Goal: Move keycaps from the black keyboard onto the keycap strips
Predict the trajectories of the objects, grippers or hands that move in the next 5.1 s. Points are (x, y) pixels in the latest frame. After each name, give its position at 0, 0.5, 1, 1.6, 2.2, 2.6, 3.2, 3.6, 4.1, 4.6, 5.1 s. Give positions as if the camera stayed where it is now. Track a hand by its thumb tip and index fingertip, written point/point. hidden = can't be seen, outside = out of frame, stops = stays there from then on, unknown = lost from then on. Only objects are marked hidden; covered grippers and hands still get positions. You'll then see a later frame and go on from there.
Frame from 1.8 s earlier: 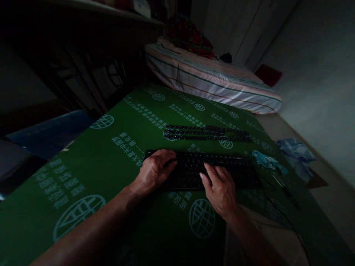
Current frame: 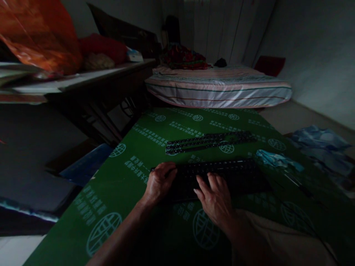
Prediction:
left hand: (176, 170)/(178, 169) (176, 163)/(178, 162) (173, 166)/(175, 164) (188, 182)/(188, 170) (186, 180)/(188, 170) stops
right hand: (198, 189)/(198, 178) (198, 187)/(197, 176) (203, 185)/(204, 171) (204, 184)/(202, 172) (210, 148)/(208, 147) (204, 139)/(204, 136) (202, 138)/(204, 136) (204, 135)/(203, 134) stops

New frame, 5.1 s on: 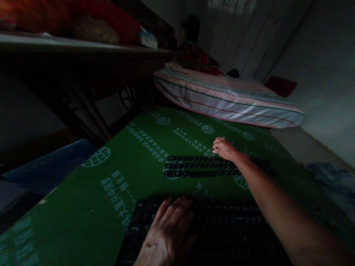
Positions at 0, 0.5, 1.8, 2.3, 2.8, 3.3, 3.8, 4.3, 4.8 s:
black keycap: (215, 149) (218, 162) (220, 217) (218, 218) (218, 220) hidden hidden hidden hidden
left hand: (188, 230)/(195, 213) (189, 230)/(196, 214) (185, 221)/(188, 204) (179, 214)/(181, 206) (179, 215)/(181, 207) (179, 216)/(180, 207) (180, 216)/(181, 207) stops
right hand: (214, 152)/(214, 153) (222, 162)/(214, 159) (219, 234)/(215, 229) (219, 234)/(214, 228) (218, 235)/(213, 230) (218, 247)/(212, 228) (215, 248)/(210, 230) (217, 248)/(212, 228) (219, 246)/(215, 229)

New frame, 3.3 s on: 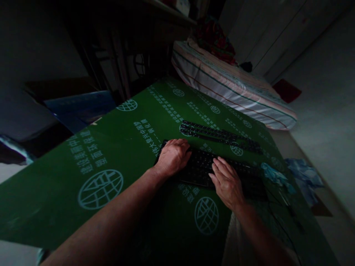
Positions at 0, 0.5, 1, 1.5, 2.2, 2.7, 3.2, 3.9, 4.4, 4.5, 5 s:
right hand: (211, 174)/(209, 165) (210, 174)/(208, 166) (211, 175)/(209, 165) (213, 173)/(212, 165) (223, 169)/(221, 160) (223, 168)/(222, 160) (223, 167)/(221, 160) (221, 167)/(220, 160) (223, 167)/(222, 160) (224, 164)/(223, 156) (220, 133)/(220, 130)

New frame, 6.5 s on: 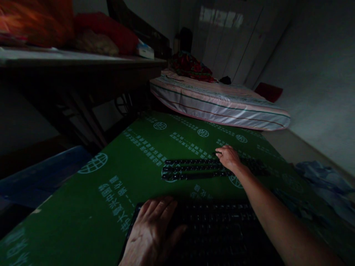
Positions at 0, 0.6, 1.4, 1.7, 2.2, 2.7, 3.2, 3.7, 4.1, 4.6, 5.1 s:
black keycap: hidden (216, 154) (235, 193) (244, 216) (233, 219) (227, 212) (225, 213) (224, 215) (225, 214) hidden hidden
left hand: (181, 225)/(178, 203) (180, 226)/(177, 203) (186, 224)/(180, 202) (187, 223)/(180, 204) (189, 225)/(182, 205) stops
right hand: (217, 154)/(215, 151) (214, 155)/(213, 154) (241, 195)/(231, 188) (253, 223)/(239, 210) (233, 226)/(229, 213) (225, 228)/(220, 222) (224, 229)/(218, 224) (223, 229)/(217, 224) (223, 228)/(218, 225) (222, 238)/(217, 223) (222, 243)/(215, 224)

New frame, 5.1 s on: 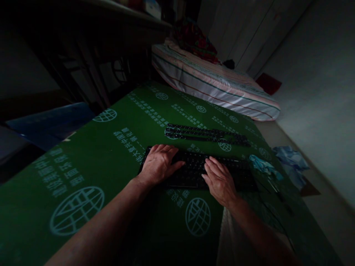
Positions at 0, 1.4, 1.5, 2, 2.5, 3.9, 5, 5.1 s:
right hand: (204, 175)/(201, 165) (205, 175)/(204, 166) (208, 174)/(208, 163) (222, 168)/(217, 159) (220, 167)/(217, 160) (216, 168)/(215, 160) (235, 162)/(227, 158) (234, 162)/(226, 159)

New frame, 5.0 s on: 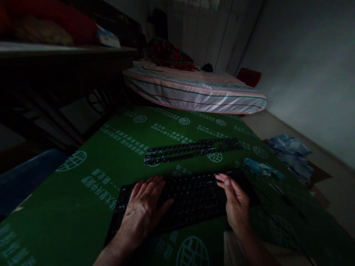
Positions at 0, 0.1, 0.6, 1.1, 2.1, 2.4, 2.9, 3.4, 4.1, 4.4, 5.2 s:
black keycap: hidden hidden hidden hidden hidden hidden (198, 138) (195, 136) (211, 179) (207, 187) (204, 191)
right hand: (227, 181)/(219, 176) (226, 181)/(218, 176) (212, 168)/(209, 164) (197, 146)/(199, 141) (196, 141)/(197, 142) (199, 138)/(198, 137) (197, 140)/(196, 138) (193, 138)/(192, 136) (216, 182)/(208, 177) (210, 193)/(205, 185) (205, 195)/(200, 189)

